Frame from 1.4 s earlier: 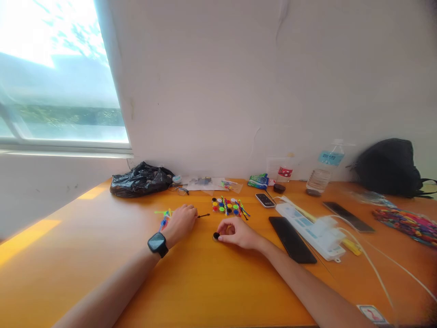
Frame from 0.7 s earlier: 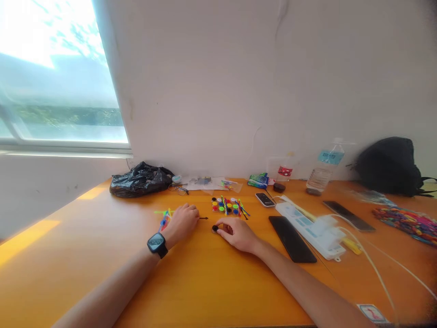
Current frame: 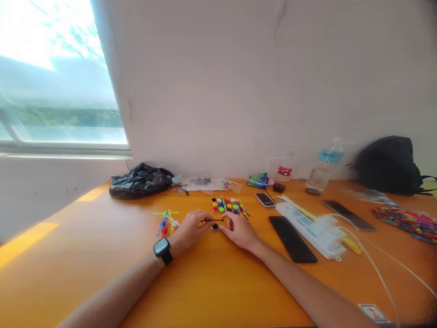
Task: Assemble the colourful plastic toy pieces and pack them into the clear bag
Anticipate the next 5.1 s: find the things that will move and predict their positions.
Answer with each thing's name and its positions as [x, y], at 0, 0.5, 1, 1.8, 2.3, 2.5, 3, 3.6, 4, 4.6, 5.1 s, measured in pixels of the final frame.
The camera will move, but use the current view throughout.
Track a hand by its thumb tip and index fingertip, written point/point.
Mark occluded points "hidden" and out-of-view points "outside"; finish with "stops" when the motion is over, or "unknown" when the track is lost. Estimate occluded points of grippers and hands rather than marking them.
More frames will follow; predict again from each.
black round toy base: [214, 226] [214, 226] [214, 225] hidden hidden hidden [214, 226] [210, 231] [207, 234] stops
black plastic arrow stick: [215, 220] [217, 224] [216, 223] [216, 227] [215, 226] [215, 227] [211, 225] hidden hidden [204, 235] [205, 242]
bunch of colourful plastic arrow spinners: [166, 223] [166, 223] [166, 223] [166, 223] [166, 223] [166, 223] [170, 224] [206, 225] [212, 230] [208, 231] [207, 235]
left hand: [213, 220]/[214, 222] [220, 226]/[222, 227] [217, 228]/[217, 227] [216, 228]/[215, 230] [214, 228]/[214, 231] [216, 228]/[214, 229] [183, 220]/[175, 225] [216, 229]/[210, 223] [216, 236]/[217, 233] [207, 215]/[203, 222] [206, 211]/[205, 222]
right hand: [221, 227]/[221, 221] [222, 225]/[219, 225] [221, 224]/[219, 226] [221, 226]/[218, 232] [221, 227]/[219, 230] [220, 225]/[218, 228] [223, 224]/[219, 225] [216, 230]/[212, 228] [219, 225]/[218, 227] [214, 233]/[210, 232] [212, 241]/[209, 230]

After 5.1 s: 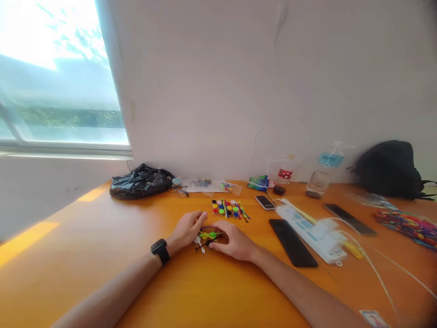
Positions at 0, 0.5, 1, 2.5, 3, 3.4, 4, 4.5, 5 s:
black plastic arrow stick: [205, 244] [208, 239] [219, 241] hidden [227, 231] [229, 232] [232, 233] [232, 235] hidden
bunch of colourful plastic arrow spinners: [207, 238] [209, 236] [214, 236] [208, 237] [222, 227] [226, 222] [227, 226] [225, 226] [225, 223]
clear plastic zip bag: hidden hidden hidden [200, 202] [205, 212] [210, 217] [216, 219] [219, 227] [210, 223]
left hand: [206, 213]/[205, 224] [219, 246]/[218, 233] [215, 219]/[217, 217] [195, 199]/[201, 197] [210, 231]/[221, 230] [213, 241]/[219, 244] [210, 240]/[223, 237] [208, 238]/[216, 237] [194, 210]/[193, 193]
right hand: [211, 244]/[208, 233] [217, 234]/[216, 233] [210, 249]/[209, 224] [211, 246]/[200, 236] [221, 229]/[215, 223] [221, 224]/[220, 206] [231, 212]/[229, 212] [232, 210]/[229, 209] [228, 212]/[228, 204]

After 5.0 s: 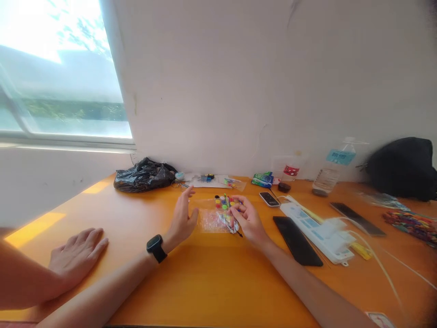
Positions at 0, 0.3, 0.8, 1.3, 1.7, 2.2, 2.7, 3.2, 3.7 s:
clear plastic zip bag: [214, 219] [218, 228] [222, 239] [213, 233] [195, 235] [192, 240] [195, 247] stops
left hand: [197, 205]/[196, 188] [223, 244]/[220, 203] [225, 259]/[228, 222] [219, 250]/[222, 225] [211, 239]/[207, 230] [212, 247]/[202, 230] [218, 255]/[204, 243] [218, 257]/[213, 238] [218, 248]/[214, 232]
right hand: [232, 208]/[232, 200] [223, 220]/[225, 207] [219, 231]/[221, 208] [223, 223]/[223, 205] [224, 219]/[226, 221] [229, 211]/[231, 217] [235, 202]/[232, 212] [227, 220]/[224, 216] [231, 216]/[231, 214]

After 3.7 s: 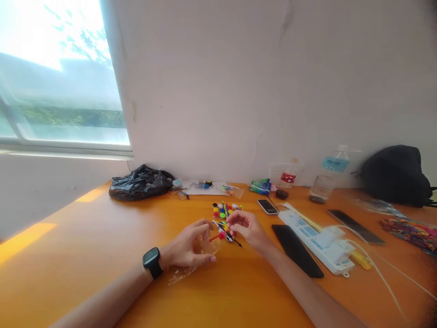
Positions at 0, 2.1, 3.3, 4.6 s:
black plastic arrow stick: [236, 241] [216, 236] hidden hidden
bunch of colourful plastic arrow spinners: [224, 232] [211, 243] [214, 239] [217, 236]
left hand: [217, 260]/[212, 243] [217, 263]/[206, 244] [216, 260]/[213, 246] [209, 237]/[208, 244]
right hand: [230, 225]/[229, 224] [224, 236]/[227, 239] [229, 234]/[236, 233] [231, 220]/[230, 221]

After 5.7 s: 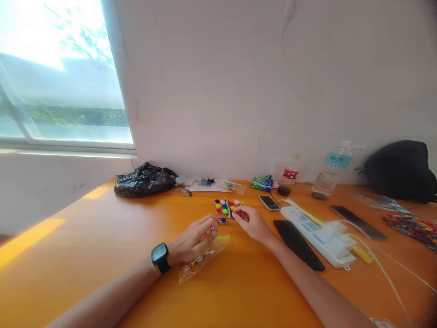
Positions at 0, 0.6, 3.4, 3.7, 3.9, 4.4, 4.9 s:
bunch of colourful plastic arrow spinners: [208, 247] [207, 248] [217, 244] [223, 240] [222, 240] [219, 233] [226, 236]
clear plastic zip bag: [203, 256] [202, 255] [219, 238] [224, 235] [222, 233] [220, 229] [225, 231]

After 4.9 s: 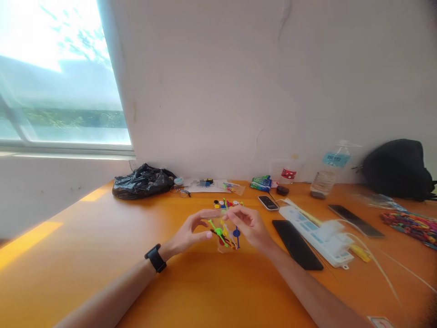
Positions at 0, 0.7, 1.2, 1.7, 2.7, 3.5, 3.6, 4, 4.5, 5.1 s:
bunch of colourful plastic arrow spinners: [224, 236] [224, 228] [225, 228] [224, 231] [213, 252] [217, 257] [217, 257] [216, 255] [215, 255] [214, 251]
clear plastic zip bag: [223, 231] [224, 223] [225, 223] [221, 228] [213, 247] [216, 251] [216, 252] [216, 250] [214, 252] [214, 247]
left hand: [214, 233]/[220, 214] [219, 231]/[221, 231] [219, 240]/[216, 234] [215, 223]/[218, 221] [209, 217]/[209, 211] [213, 225]/[211, 216] [213, 225]/[212, 220] [212, 222]/[206, 222] [214, 225]/[214, 223] [213, 223]/[212, 218]
right hand: [229, 217]/[225, 221] [232, 211]/[231, 215] [234, 209]/[231, 213] [226, 219]/[226, 223] [228, 215]/[224, 216] [227, 220]/[222, 216] [227, 220]/[224, 221] [227, 224]/[223, 219] [224, 223]/[223, 222] [225, 223]/[220, 218]

